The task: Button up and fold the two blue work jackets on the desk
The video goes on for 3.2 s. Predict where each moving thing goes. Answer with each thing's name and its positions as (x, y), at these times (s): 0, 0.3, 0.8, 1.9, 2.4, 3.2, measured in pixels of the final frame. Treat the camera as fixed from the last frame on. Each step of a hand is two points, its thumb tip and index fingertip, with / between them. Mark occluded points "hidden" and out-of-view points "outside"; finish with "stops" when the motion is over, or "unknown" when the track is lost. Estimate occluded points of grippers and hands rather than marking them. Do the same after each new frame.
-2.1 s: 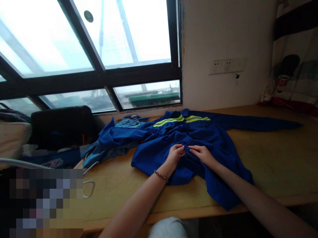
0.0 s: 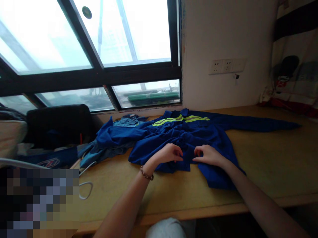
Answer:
left hand: (183, 160)/(183, 157) (187, 168)/(185, 163) (188, 152)/(185, 151) (191, 150)/(190, 153) (183, 148)/(180, 145) (184, 149)/(182, 146)
right hand: (195, 159)/(195, 156) (189, 162)/(188, 159) (192, 150)/(191, 152) (190, 152)/(192, 155) (187, 153)/(185, 144) (187, 155)/(183, 145)

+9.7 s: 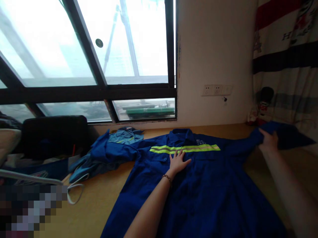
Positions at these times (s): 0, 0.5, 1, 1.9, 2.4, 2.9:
dark blue work jacket with reflective stripes: (193, 182) (187, 183) (189, 184) (185, 179) (194, 181) (196, 183)
left hand: (190, 159)/(186, 152) (137, 151)/(151, 151) (154, 140)/(151, 136) (148, 148)/(147, 147) (156, 157)/(162, 151) (157, 151)/(155, 146)
right hand: (251, 128)/(250, 123) (207, 170)/(201, 160) (217, 162)/(213, 162) (212, 138)/(213, 137) (217, 159)/(217, 151) (220, 158)/(220, 151)

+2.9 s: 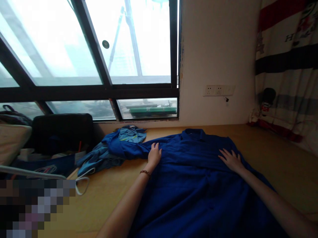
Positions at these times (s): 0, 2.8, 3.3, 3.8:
right hand: (220, 157)/(220, 150) (224, 131)/(227, 133) (226, 149)/(228, 146) (226, 151)/(224, 149)

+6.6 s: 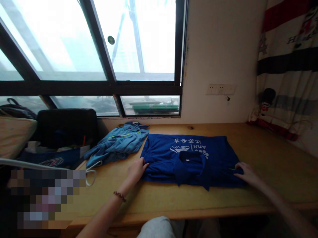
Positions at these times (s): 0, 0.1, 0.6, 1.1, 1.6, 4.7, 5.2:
dark blue work jacket with reflective stripes: (190, 160) (190, 160) (198, 160) (211, 171) (215, 174) (231, 146) (231, 146)
left hand: (149, 163)/(146, 163) (152, 163)/(152, 158) (174, 171)/(175, 162) (183, 164)/(183, 153) (189, 171)/(188, 155) unknown
right hand: (233, 173)/(233, 170) (227, 172)/(222, 163) (203, 177)/(201, 164) (214, 218)/(204, 187) (201, 194)/(200, 174) (189, 153)/(190, 150) (188, 154)/(189, 151)

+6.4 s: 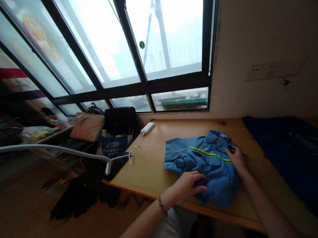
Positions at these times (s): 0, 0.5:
left hand: (208, 193)/(209, 181) (202, 180)/(204, 176)
right hand: (226, 148)/(231, 146) (229, 147)/(236, 143)

